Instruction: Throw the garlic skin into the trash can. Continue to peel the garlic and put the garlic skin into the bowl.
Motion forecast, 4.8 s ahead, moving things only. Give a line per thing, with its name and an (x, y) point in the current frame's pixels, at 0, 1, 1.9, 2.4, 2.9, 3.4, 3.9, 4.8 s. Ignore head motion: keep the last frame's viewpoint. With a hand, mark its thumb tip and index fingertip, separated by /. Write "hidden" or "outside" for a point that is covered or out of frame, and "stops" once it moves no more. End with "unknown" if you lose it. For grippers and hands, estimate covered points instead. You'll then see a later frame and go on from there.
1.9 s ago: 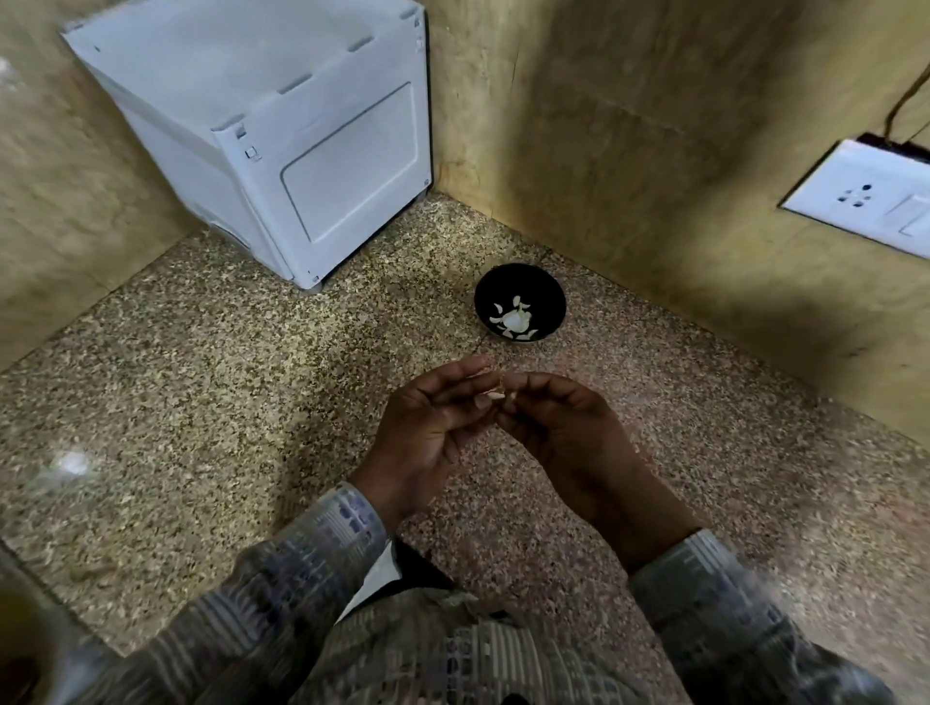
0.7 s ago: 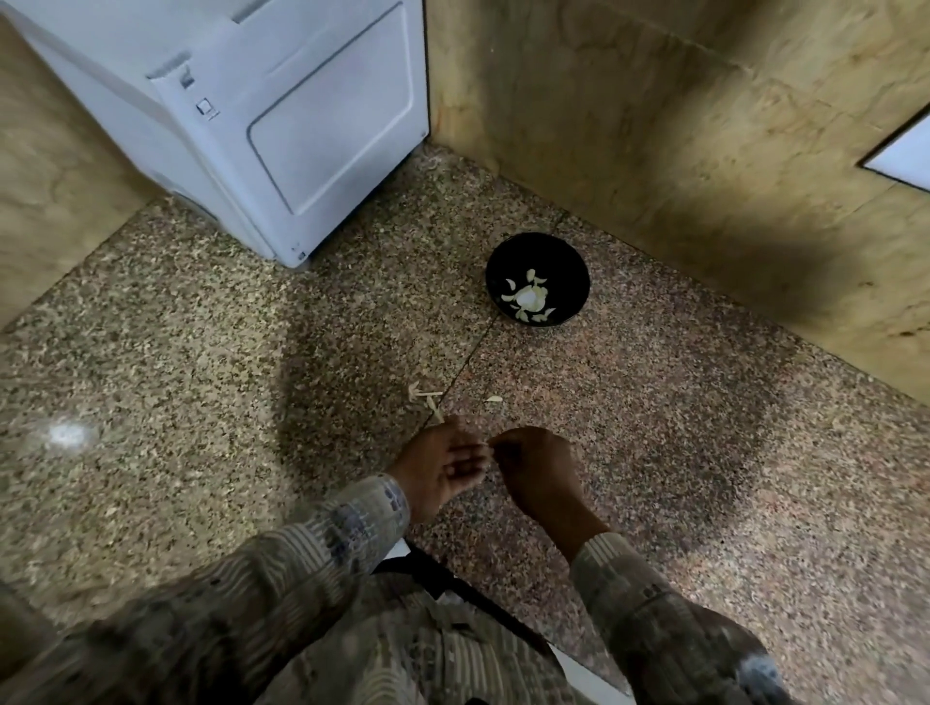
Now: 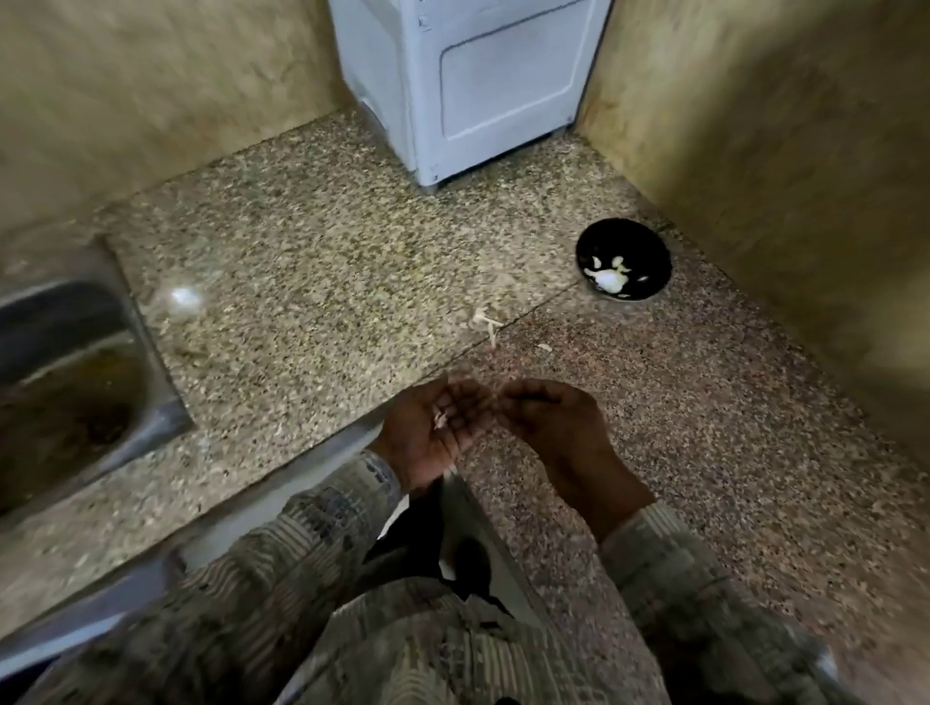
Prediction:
bunch of garlic skin flakes: (440, 419) outside hidden hidden hidden hidden hidden hidden
left hand: (444, 386)/(473, 399) outside (136, 680)/(148, 657) (117, 677)/(136, 657) outside/(111, 680) outside outside (165, 688)/(78, 550)
right hand: (503, 408)/(503, 396) outside (166, 659)/(166, 660) (134, 672)/(122, 677) (158, 660)/(153, 646) outside/(78, 676) outside (240, 632)/(238, 509)

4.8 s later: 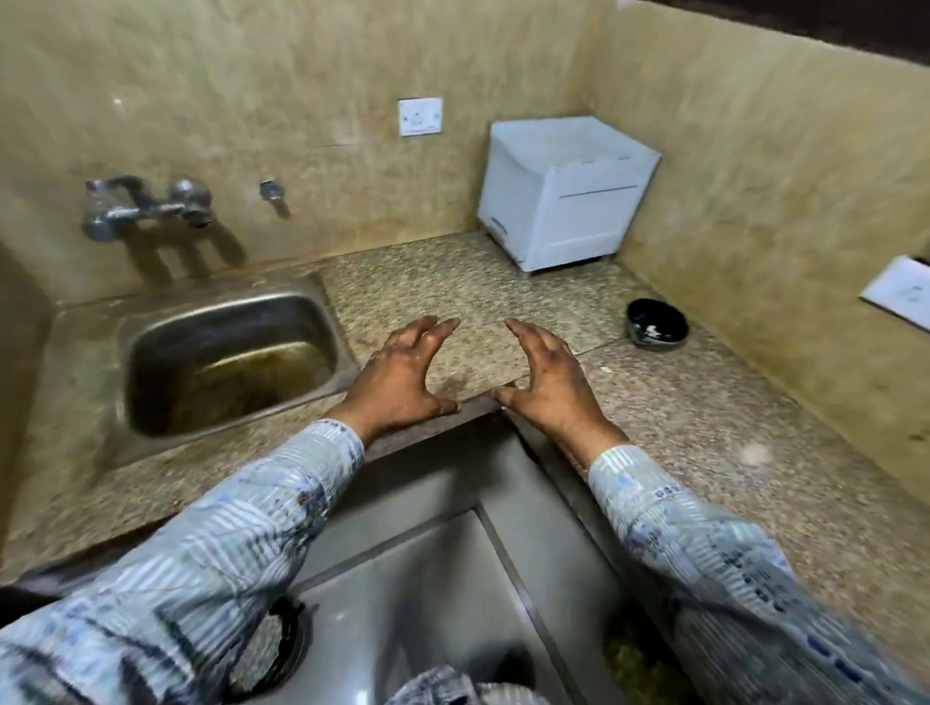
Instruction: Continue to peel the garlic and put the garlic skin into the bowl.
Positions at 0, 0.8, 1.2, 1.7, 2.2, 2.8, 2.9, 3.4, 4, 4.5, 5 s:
small garlic clove: hidden (608, 366) (608, 366) hidden hidden (590, 385) (590, 385) (593, 387) (597, 388) (615, 369) (654, 345)
left hand: (467, 404)/(462, 314) (602, 361)/(605, 301) (562, 350)/(563, 314) (567, 345)/(580, 346) (584, 343)/(583, 347) (590, 378)/(591, 379) (593, 375)/(594, 378) (593, 372)/(597, 377) (592, 376)/(597, 379) (608, 366)/(615, 361) (649, 340)/(656, 340)
right hand: (501, 390)/(520, 318) (625, 360)/(647, 320) (609, 364)/(618, 357) (628, 343)/(623, 348) (617, 355)/(620, 349) (599, 380)/(600, 378) (603, 380)/(600, 380) (601, 384)/(605, 386) (603, 384)/(606, 387) (622, 367)/(617, 370) (667, 344)/(662, 343)

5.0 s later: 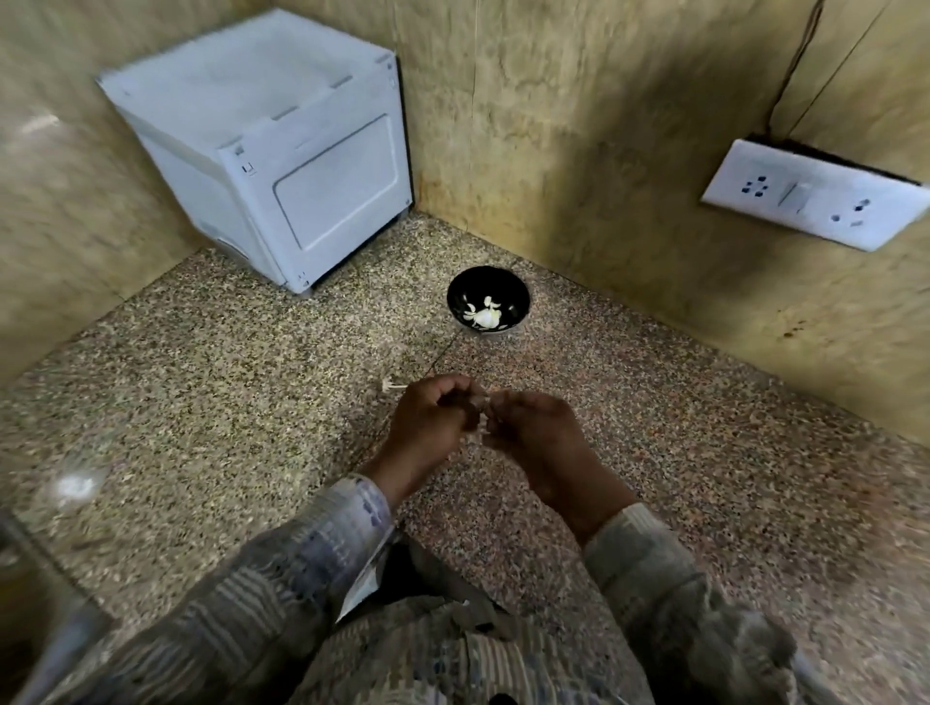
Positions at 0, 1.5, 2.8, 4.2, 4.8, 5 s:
small garlic clove: (484, 403) (460, 385) (475, 389) stops
garlic stalk with dry skin: (392, 385) (392, 385) (410, 394) (386, 397) (434, 433) (434, 433)
left hand: (474, 405)/(482, 405) (452, 383)/(459, 390) (398, 400)/(399, 399) (377, 409)/(382, 390) (388, 375)/(379, 356) (417, 399)/(408, 377)
right hand: (498, 404)/(490, 410) (466, 386)/(456, 386) (462, 419)/(458, 425) (464, 415)/(456, 416) (507, 428)/(497, 418) (522, 431)/(516, 422)

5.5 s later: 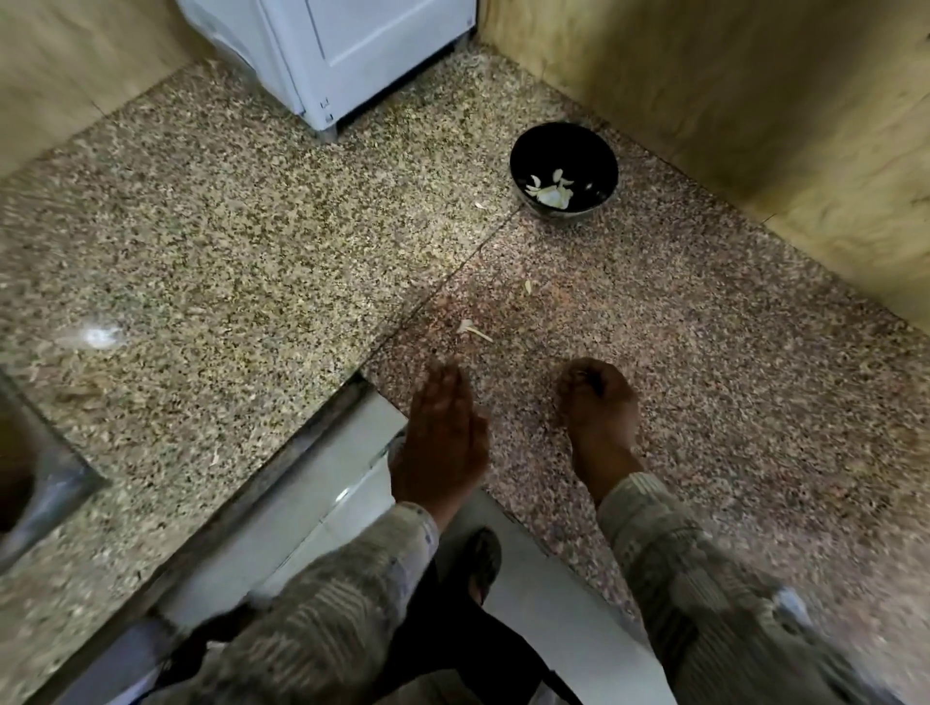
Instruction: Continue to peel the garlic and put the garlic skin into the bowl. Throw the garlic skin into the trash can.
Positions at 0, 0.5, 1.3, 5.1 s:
small garlic clove: (527, 286) (527, 286) (501, 292) hidden
left hand: (475, 412)/(462, 374) (484, 329)/(487, 308) (432, 362)/(443, 357) unknown
right hand: (578, 381)/(567, 371) (568, 385)/(566, 371) (499, 289)/(489, 292) unknown

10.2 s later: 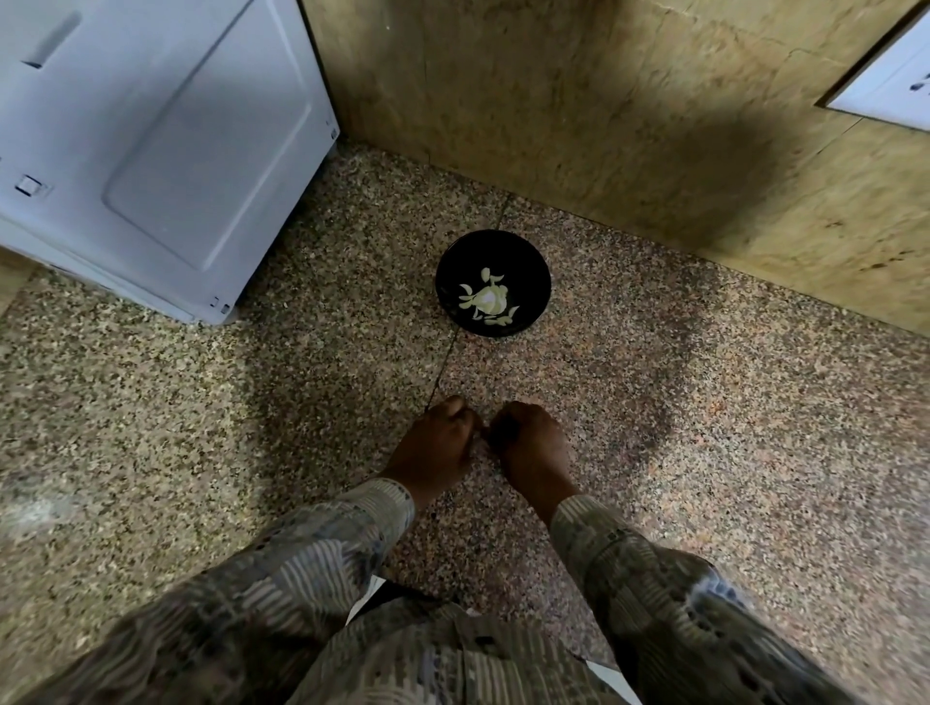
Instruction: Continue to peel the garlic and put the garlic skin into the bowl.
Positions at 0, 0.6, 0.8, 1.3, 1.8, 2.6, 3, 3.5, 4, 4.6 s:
small garlic clove: hidden hidden (511, 438) (583, 448) (738, 505) (910, 617) outside outside (919, 636) (880, 641)
left hand: (473, 434)/(472, 431) (476, 428)/(479, 442) (498, 437)/(517, 440) (578, 464)/(605, 466) (799, 609)/(857, 606) outside outside outside outside outside
right hand: (488, 421)/(497, 433) (501, 421)/(494, 433) (524, 426)/(518, 434) (624, 455)/(618, 470) (862, 605)/(826, 638) outside outside outside outside outside

